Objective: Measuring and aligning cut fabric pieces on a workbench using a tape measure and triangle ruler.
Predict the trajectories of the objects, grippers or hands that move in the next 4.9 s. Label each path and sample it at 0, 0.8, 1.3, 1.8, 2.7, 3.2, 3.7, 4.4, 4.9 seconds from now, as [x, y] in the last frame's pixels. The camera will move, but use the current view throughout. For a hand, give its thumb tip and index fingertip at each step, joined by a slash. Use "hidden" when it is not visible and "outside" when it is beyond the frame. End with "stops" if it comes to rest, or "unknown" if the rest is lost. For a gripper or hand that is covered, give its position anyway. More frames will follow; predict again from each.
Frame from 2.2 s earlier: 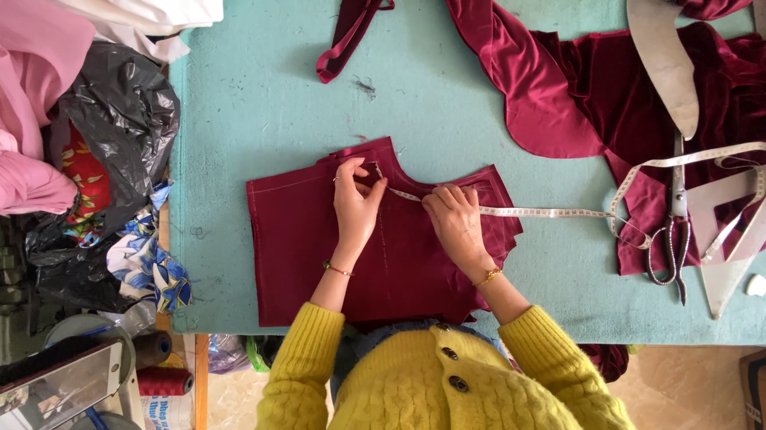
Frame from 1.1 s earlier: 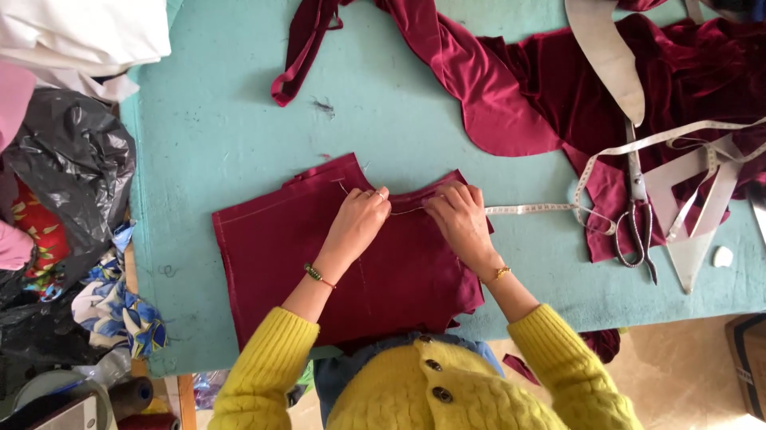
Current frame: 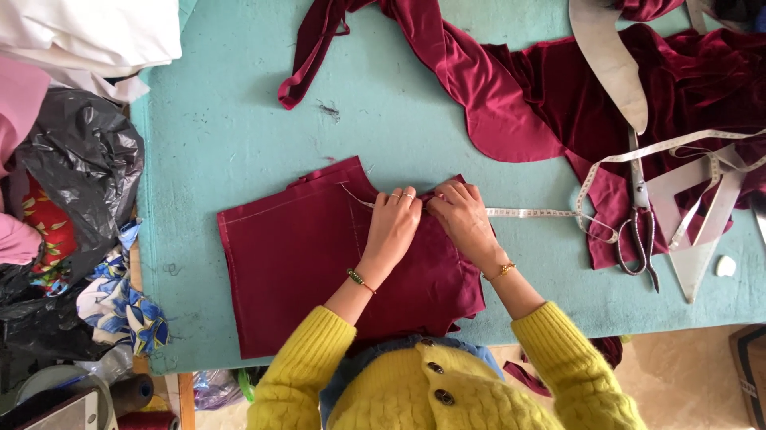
white tape measure: [560, 214] [572, 217] [576, 219] [577, 221] [571, 220] [539, 213] stops
left hand: [416, 210]/[413, 212] [413, 206]/[415, 215] [413, 207]/[415, 214] [413, 208]/[414, 216] [409, 206]/[408, 214] [358, 186]/[347, 187] [356, 174]/[347, 170] stops
right hand: [433, 209]/[433, 208] [473, 198]/[469, 199] [475, 199]/[469, 199] [475, 199]/[468, 198] [471, 201]/[466, 199] [376, 193]/[378, 193] [374, 194]/[373, 192] [371, 192]/[371, 190] [366, 187]/[367, 184]

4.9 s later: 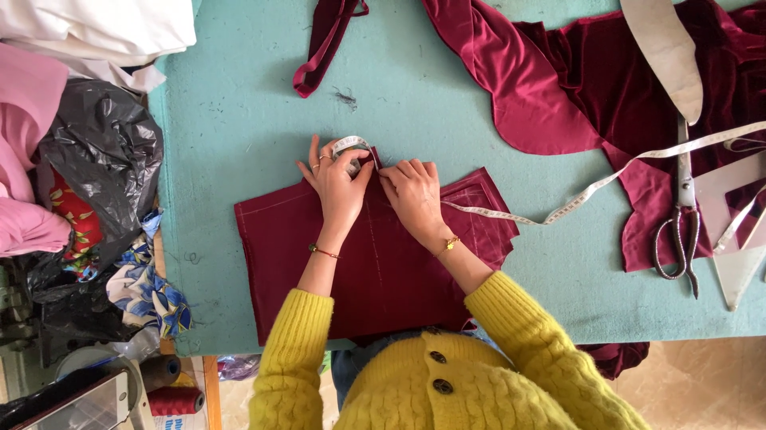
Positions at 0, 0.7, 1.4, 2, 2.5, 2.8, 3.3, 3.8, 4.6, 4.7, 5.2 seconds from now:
left hand: [372, 163]/[366, 158] [373, 168]/[362, 157] [372, 168]/[363, 156] [369, 168]/[359, 158] [370, 167]/[360, 157] [370, 166]/[360, 157] [372, 164]/[360, 156] [373, 180]/[376, 177] [383, 172]/[379, 177] [384, 171]/[379, 177] [400, 186]/[402, 183]
right hand: [382, 178]/[383, 176] [383, 180]/[382, 176] [388, 184]/[395, 190] [386, 185]/[391, 189] [384, 184]/[391, 188] [384, 185]/[392, 188] [384, 184]/[390, 187] [384, 183]/[391, 187] [415, 203]/[419, 200] stops

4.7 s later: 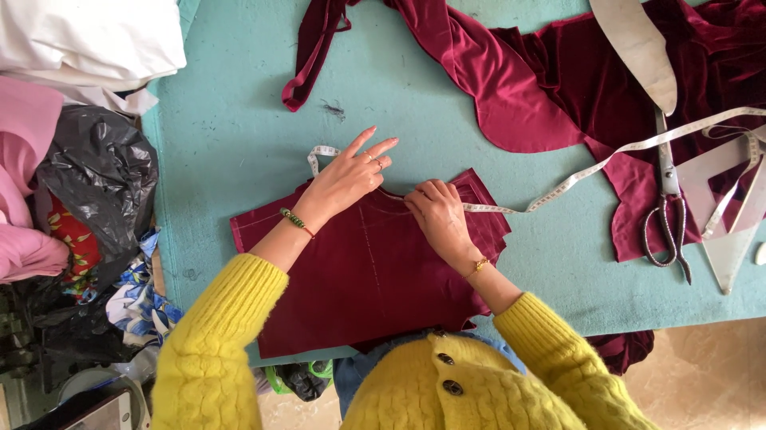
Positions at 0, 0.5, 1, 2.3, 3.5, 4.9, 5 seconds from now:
white tape measure: [558, 190] [559, 188] [560, 187] [567, 182] [593, 167] [523, 166] [523, 166]
cut burgundy bodice piece: [366, 263] [366, 263] [366, 263] [366, 263] [366, 263] [375, 278] [357, 270]
left hand: [373, 177]/[369, 182] [389, 190]/[392, 187] [398, 189]/[397, 190] [420, 195]/[419, 191] [426, 203]/[426, 188] [355, 271]/[333, 256] [313, 289]/[299, 261]
right hand: [406, 205]/[410, 202] [406, 202]/[412, 203] [423, 206]/[426, 200] [437, 199]/[440, 195] [488, 175]/[486, 172] [425, 312]/[418, 279] [464, 306]/[453, 277]

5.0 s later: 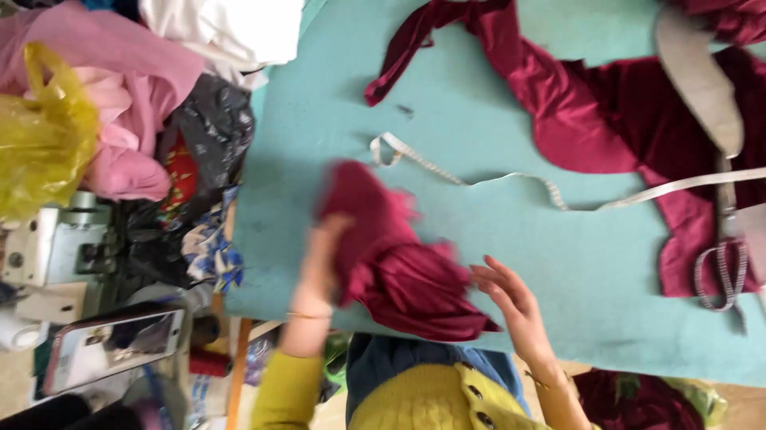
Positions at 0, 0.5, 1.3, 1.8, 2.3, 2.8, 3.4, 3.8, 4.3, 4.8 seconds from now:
cut burgundy bodice piece: [393, 257] [720, 0] stops
left hand: [354, 252]/[348, 221] [490, 231]/[461, 204] [535, 223]/[525, 192] [469, 221]/[449, 196] [500, 226]/[470, 202] [624, 245]/[596, 222] [608, 238]/[592, 220] [605, 239]/[591, 222] [607, 241]/[588, 223] [616, 241]/[608, 227]
right hand: [492, 286]/[486, 260] outside outside outside outside outside outside outside outside outside

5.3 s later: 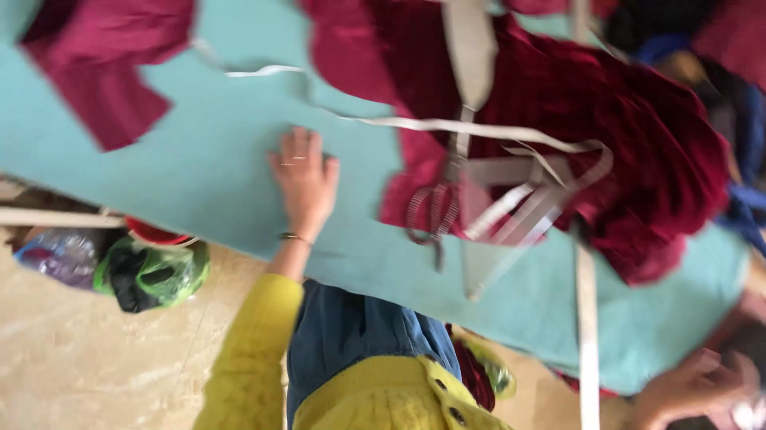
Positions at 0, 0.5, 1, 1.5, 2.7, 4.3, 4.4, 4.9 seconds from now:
white tape measure: [407, 123] [407, 123] [407, 123] [407, 123] [343, 59] hidden outside outside
cut burgundy bodice piece: [108, 54] [108, 54] outside outside outside stops
large burgundy velvet remnant: [509, 107] [509, 107] [509, 107] [509, 107] [509, 107] [509, 107] [509, 107] [469, 128]
large tailor's scissors: [450, 179] [448, 175] [459, 176] [421, 222] outside outside stops
clear triangle ruler: [509, 215] [509, 215] [509, 215] [509, 215] [509, 215] [499, 193] [502, 198] [448, 125]
left hand: [331, 160]/[317, 136] [195, 149]/[163, 116] [107, 37]/outside outside outside unknown
right hand: [718, 365]/[732, 356] [404, 202]/[412, 179] [416, 213]/[450, 189] [399, 257]/[422, 229] outside [452, 205]/[481, 194] [455, 223]/[486, 211] [397, 166]/[427, 143]

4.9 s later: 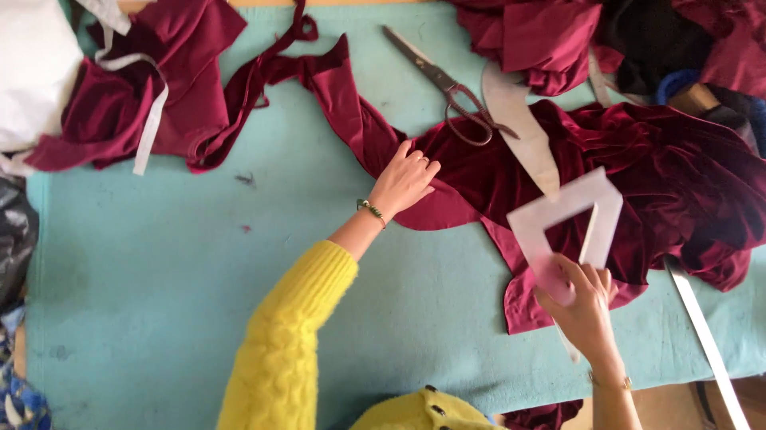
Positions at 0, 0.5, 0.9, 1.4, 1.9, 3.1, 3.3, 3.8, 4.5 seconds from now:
large burgundy velvet remnant: [503, 179] [479, 212] [424, 225] [442, 247] [417, 269] [442, 227] [441, 225] [484, 204] [490, 207]
clear triangle ruler: [569, 239] [482, 104] [461, 107] stops
left hand: [433, 190]/[427, 175] [312, 314]/[293, 304] [225, 365]/[177, 354] [207, 300]/[187, 301] outside [102, 396]/[114, 402] [98, 404]/[114, 419] [225, 335]/[198, 326] [379, 257]/[372, 236]
right hand: [538, 292]/[553, 259] [471, 166]/[479, 137] [434, 214]/[431, 179] [444, 312]/[438, 285] [564, 259]/[552, 242] [566, 273]/[563, 265] [562, 286]/[559, 275] [534, 281]/[538, 264] [520, 186]/[543, 175]

